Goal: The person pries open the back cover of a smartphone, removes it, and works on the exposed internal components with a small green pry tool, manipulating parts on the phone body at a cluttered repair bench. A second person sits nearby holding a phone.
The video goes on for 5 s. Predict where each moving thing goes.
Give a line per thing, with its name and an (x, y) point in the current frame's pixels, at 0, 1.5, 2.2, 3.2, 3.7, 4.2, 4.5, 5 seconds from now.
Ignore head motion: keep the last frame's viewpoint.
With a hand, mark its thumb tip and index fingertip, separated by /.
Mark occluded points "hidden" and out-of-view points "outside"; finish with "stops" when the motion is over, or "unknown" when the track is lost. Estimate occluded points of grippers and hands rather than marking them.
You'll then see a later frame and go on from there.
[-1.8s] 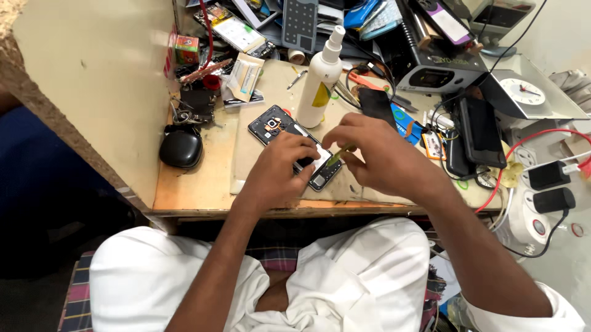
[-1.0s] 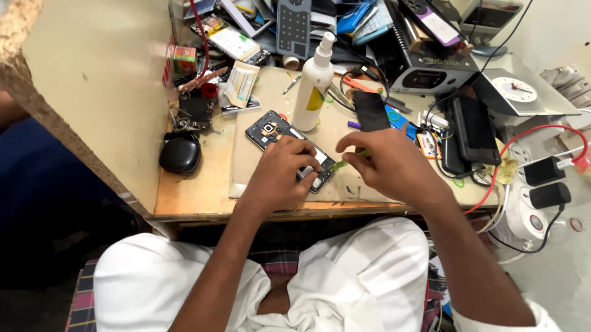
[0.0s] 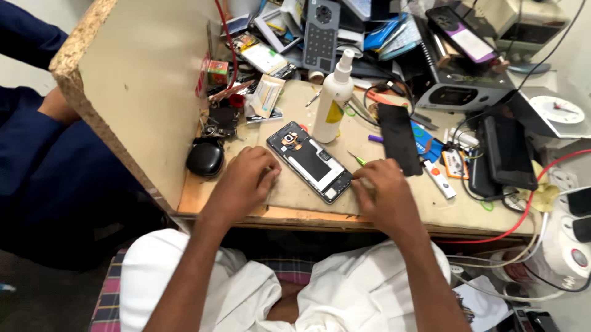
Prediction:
green precision screwdriver / pry tool: (360, 162) (360, 162) (360, 162) (360, 162) (360, 162) (360, 162) (360, 162) (372, 182)
opened smartphone with exposed internals: (309, 161) (305, 161) (302, 163) (288, 152) stops
left hand: (275, 172)/(272, 171) (269, 171)/(269, 166) (269, 172)/(269, 167) (269, 169)/(269, 166) (268, 166)/(269, 163) (268, 168)/(267, 165) (267, 168)/(268, 157) (277, 175)/(274, 166)
right hand: (355, 185)/(357, 178) (343, 189)/(355, 188) (342, 192)/(353, 191) (292, 177)/(299, 175) (289, 175)/(294, 174) (341, 156)/(344, 158) (388, 182)/(384, 181) (386, 188)/(394, 187)

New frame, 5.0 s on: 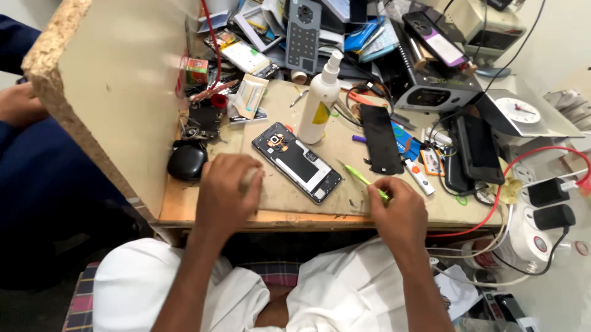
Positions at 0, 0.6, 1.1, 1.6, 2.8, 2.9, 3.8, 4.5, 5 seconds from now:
green precision screwdriver / pry tool: (367, 184) (365, 173) (363, 172) (359, 171) (349, 175) (350, 176) (350, 157) (348, 174) hidden
opened smartphone with exposed internals: (297, 163) (302, 159) (299, 158) (298, 158) (301, 159) (302, 159) (288, 154) stops
left hand: (264, 178)/(261, 168) (327, 227)/(320, 197) (326, 228)/(319, 198) (326, 228)/(319, 197) (326, 228)/(319, 200) (326, 228)/(318, 200) (346, 172)/(348, 167) (360, 193)/(358, 172) (350, 181)/(340, 167)
right hand: (370, 186)/(377, 185) (367, 167)/(370, 165) (364, 163)/(370, 164) (358, 163)/(372, 163) (347, 156)/(374, 175) (347, 153)/(377, 178) (328, 158)/(354, 144) (348, 146)/(367, 155) (341, 149)/(369, 167)

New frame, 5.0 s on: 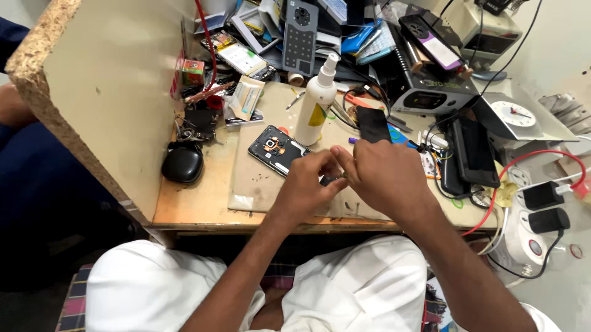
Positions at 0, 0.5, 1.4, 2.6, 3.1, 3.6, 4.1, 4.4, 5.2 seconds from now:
left hand: (346, 183)/(336, 169) (348, 187)/(346, 179) (350, 184)/(344, 173) (325, 182)/(326, 182) (331, 188)/(333, 178) (328, 190)/(331, 179) (316, 180)/(304, 174) (255, 175)/(244, 170) (251, 171)/(250, 166)
right hand: (337, 151)/(365, 169) (341, 154)/(373, 180) (337, 154)/(357, 167) (380, 168)/(380, 161) (378, 167)/(379, 163) (378, 170)/(380, 166) (376, 172)/(380, 168) (374, 172)/(377, 169) (372, 174)/(375, 170)

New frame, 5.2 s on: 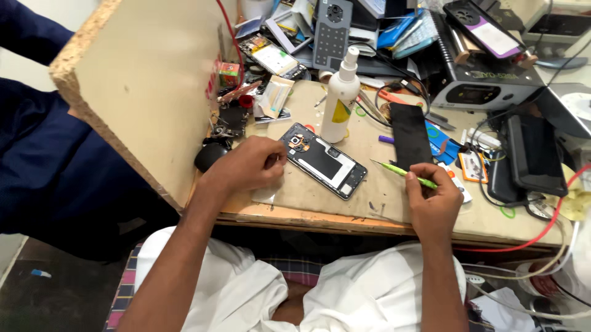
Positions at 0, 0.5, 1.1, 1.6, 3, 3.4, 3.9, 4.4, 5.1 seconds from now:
green precision screwdriver / pry tool: (406, 174) (390, 183) (374, 179) (352, 184) hidden hidden hidden hidden (354, 181)
opened smartphone with exposed internals: (322, 161) (322, 161) (323, 157) (319, 154) (315, 145) (314, 144) (315, 146) stops
left hand: (279, 167)/(280, 162) (283, 167)/(280, 162) (334, 201)/(346, 178) (349, 195)/(354, 188) (361, 184)/(358, 177) (361, 188)/(361, 178) (366, 192)/(360, 175) (351, 187)/(362, 181) (339, 189)/(350, 175)
right hand: (410, 174)/(413, 170) (386, 179)/(388, 170) (370, 175)/(371, 164) (356, 178)/(355, 167) (346, 159)/(355, 154) (351, 162)/(354, 148) (355, 162)/(358, 148) (350, 156)/(356, 153) (356, 171)/(353, 151)

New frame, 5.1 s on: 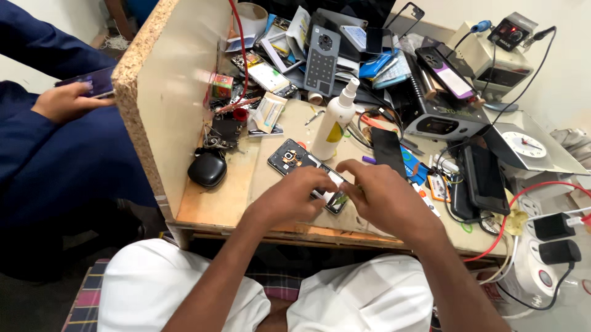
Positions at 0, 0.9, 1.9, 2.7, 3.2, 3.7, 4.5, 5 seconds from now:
green precision screwdriver / pry tool: (340, 198) (362, 199) hidden hidden hidden hidden hidden hidden
left hand: (323, 205)/(334, 192) (324, 210)/(331, 206) (347, 209)/(355, 205) (357, 204)/(354, 199) (347, 208)/(344, 205) (351, 210)/(356, 203) (348, 201)/(341, 197) (350, 204)/(343, 196)
right hand: (342, 189)/(340, 171) (361, 200)/(355, 177) (341, 188)/(348, 178) (346, 179)/(351, 169) (338, 180)/(342, 172) (347, 181)/(349, 171) (337, 181)/(339, 167) (337, 177)/(339, 161)

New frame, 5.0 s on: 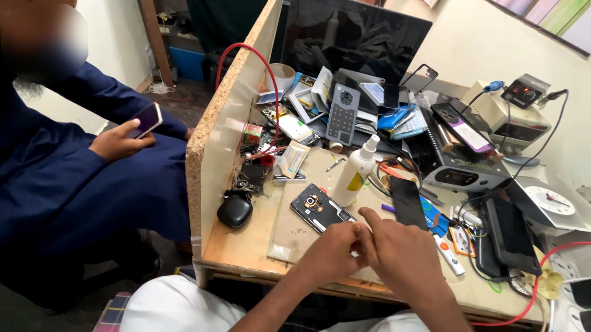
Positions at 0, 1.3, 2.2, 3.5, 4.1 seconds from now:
green precision screwdriver / pry tool: hidden hidden (371, 253) (417, 235) (397, 235)
left hand: (371, 255)/(363, 245) (376, 263)/(369, 249) (369, 265)/(360, 249) (353, 264)/(356, 259) (358, 266)/(358, 264)
right hand: (359, 227)/(360, 210) (366, 232)/(366, 216) (378, 244)/(376, 227) (416, 239)/(419, 233) (398, 240)/(400, 236)

